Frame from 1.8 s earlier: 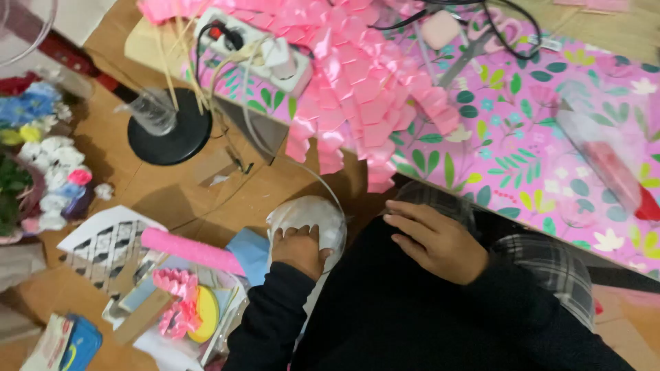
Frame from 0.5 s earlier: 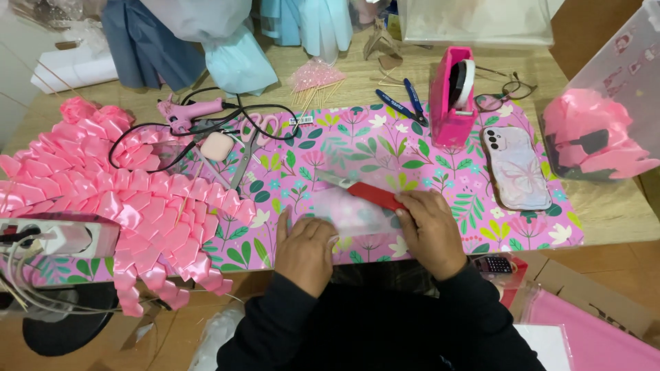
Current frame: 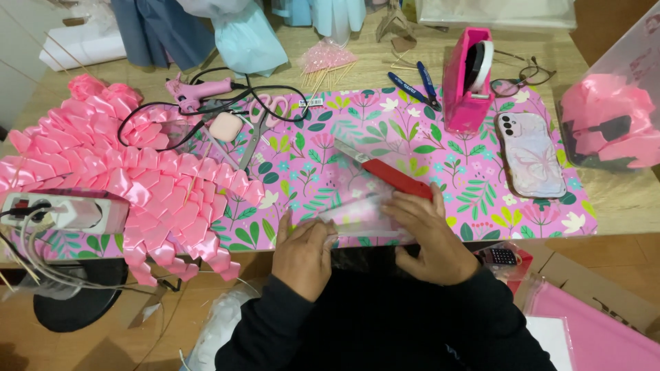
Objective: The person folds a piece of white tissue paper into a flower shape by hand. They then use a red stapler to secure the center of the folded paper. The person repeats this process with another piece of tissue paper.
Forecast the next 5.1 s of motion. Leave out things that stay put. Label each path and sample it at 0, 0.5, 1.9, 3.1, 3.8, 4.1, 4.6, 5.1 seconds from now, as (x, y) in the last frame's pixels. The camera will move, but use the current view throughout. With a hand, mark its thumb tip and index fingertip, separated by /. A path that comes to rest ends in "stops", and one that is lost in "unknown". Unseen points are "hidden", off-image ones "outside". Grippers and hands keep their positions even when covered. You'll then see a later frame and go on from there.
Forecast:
white tissue paper sheet: (359, 220) (351, 222) (323, 212) (367, 222) (376, 272) (374, 275) (375, 268) (372, 266)
left hand: (337, 237)/(331, 236) (331, 250)/(333, 232) (320, 236)/(317, 219) (331, 252)/(334, 280) (337, 250)/(377, 248) (357, 277)/(375, 246) (375, 283)/(379, 246) (359, 262)/(369, 239)
right hand: (391, 248)/(379, 209) (374, 242)/(368, 236) (330, 192)/(337, 177) (369, 238)/(364, 238) (385, 301)/(386, 296) (386, 303)/(382, 294) (388, 302)/(371, 290) (396, 300)/(379, 289)

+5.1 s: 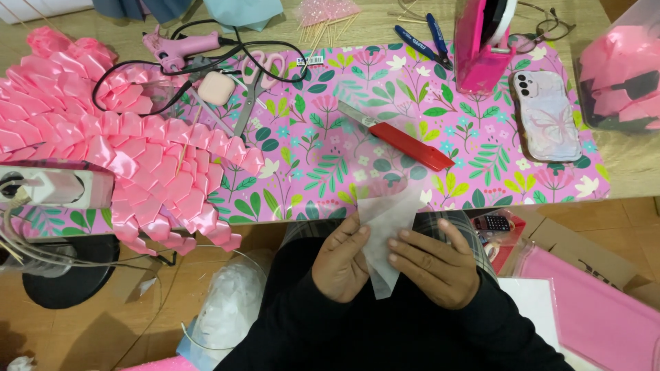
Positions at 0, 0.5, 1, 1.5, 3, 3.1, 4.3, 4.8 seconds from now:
white tissue paper sheet: (386, 233) (395, 228) (399, 227) (400, 225) (375, 213) (374, 214) (384, 230) (384, 200)
left hand: (366, 230)/(376, 206) (373, 241)/(385, 218) (377, 244)/(390, 218) (389, 260)/(391, 220) (363, 222)/(374, 209) (360, 222)/(371, 209) (371, 230)/(390, 229) (393, 232)/(377, 203)
right hand: (409, 267)/(390, 257) (410, 238)/(413, 232) (412, 241)/(414, 235) (419, 238)/(423, 230) (389, 251)/(390, 248) (384, 267)/(400, 246) (399, 236)/(402, 223) (400, 207)/(403, 198)

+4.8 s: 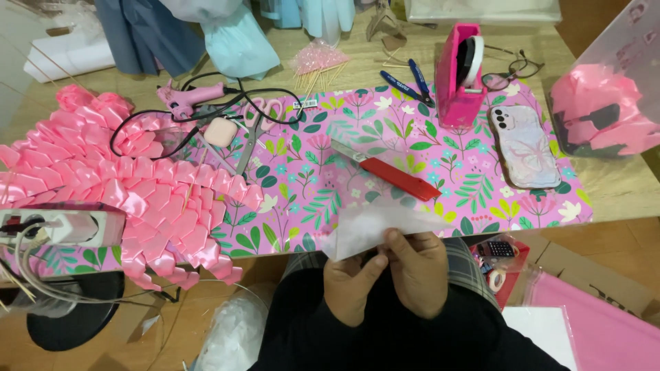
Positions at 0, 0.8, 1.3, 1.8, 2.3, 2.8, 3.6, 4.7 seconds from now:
white tissue paper sheet: (375, 227) (371, 256) (378, 258) (378, 270) (384, 269) (381, 275) (379, 267) (383, 270)
left hand: (384, 258)/(369, 230) (369, 252)/(361, 239) (371, 268)/(363, 254) (381, 274)/(373, 272) (378, 273)/(374, 267) (383, 277)/(380, 272) (377, 270)/(369, 251) (381, 277)/(378, 266)
right hand: (391, 233)/(393, 224) (382, 261)/(384, 253) (381, 267)/(378, 261) (387, 273)/(395, 268) (388, 274)/(389, 260) (392, 272)/(388, 264) (383, 275)/(383, 266) (384, 278)/(389, 265)

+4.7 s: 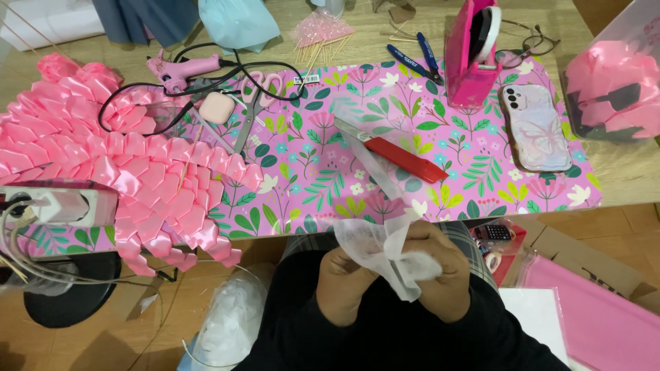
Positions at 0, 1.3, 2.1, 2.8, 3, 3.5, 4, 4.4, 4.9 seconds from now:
white tissue paper sheet: (387, 256) (387, 264) (381, 272) (361, 262) (358, 254) (369, 255) (380, 256) (384, 260) (366, 250)
left hand: (384, 263)/(381, 252) (387, 265)/(381, 260) (388, 269)/(383, 260) (369, 260)/(361, 242) (365, 256)/(375, 249) (383, 257)/(386, 235) (392, 264)/(388, 243) (398, 271)/(387, 254) (387, 259)/(378, 245)
right hand: (389, 264)/(394, 251) (397, 267)/(395, 258) (402, 267)/(400, 262) (386, 262)/(390, 250) (385, 263)/(392, 254) (397, 265)/(392, 252) (392, 274)/(398, 260) (398, 268)/(400, 256) (392, 262)/(395, 255)

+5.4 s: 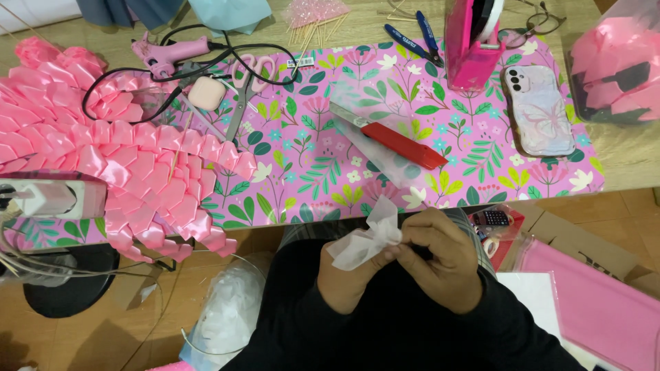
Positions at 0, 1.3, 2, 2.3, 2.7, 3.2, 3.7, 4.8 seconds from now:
white tissue paper sheet: (371, 237) (363, 244) (357, 237) (356, 233) (366, 230) (378, 253) (389, 250) (385, 271)
left hand: (394, 251)/(383, 247) (385, 260)/(379, 235) (379, 249)/(368, 235) (378, 245)/(368, 238) (381, 245)/(376, 226) (386, 261)/(375, 267) (395, 275)/(384, 251) (393, 273)/(388, 265)
right hand: (393, 246)/(400, 237) (387, 253)/(385, 250) (385, 251)/(387, 245) (386, 256)/(385, 247) (386, 247)/(386, 241) (385, 262)/(385, 263) (388, 258)/(396, 268) (395, 270)/(390, 271)

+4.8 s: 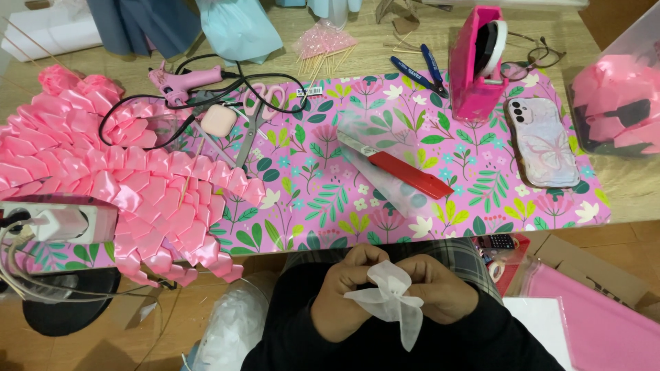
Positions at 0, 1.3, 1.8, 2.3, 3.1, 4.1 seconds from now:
white tissue paper sheet: (392, 297) (382, 283) (394, 273) (399, 291) (349, 272) (338, 264)
left hand: (401, 300)/(395, 291) (395, 289)/(391, 273) (398, 287)/(385, 274) (393, 285)/(391, 278) (359, 272)/(351, 271) (345, 268)/(341, 256)
right hand: (402, 295)/(397, 296) (393, 287)/(386, 280) (400, 280)/(395, 279) (394, 287)/(395, 283) (461, 91)/(523, 41) (502, 77)/(509, 93)

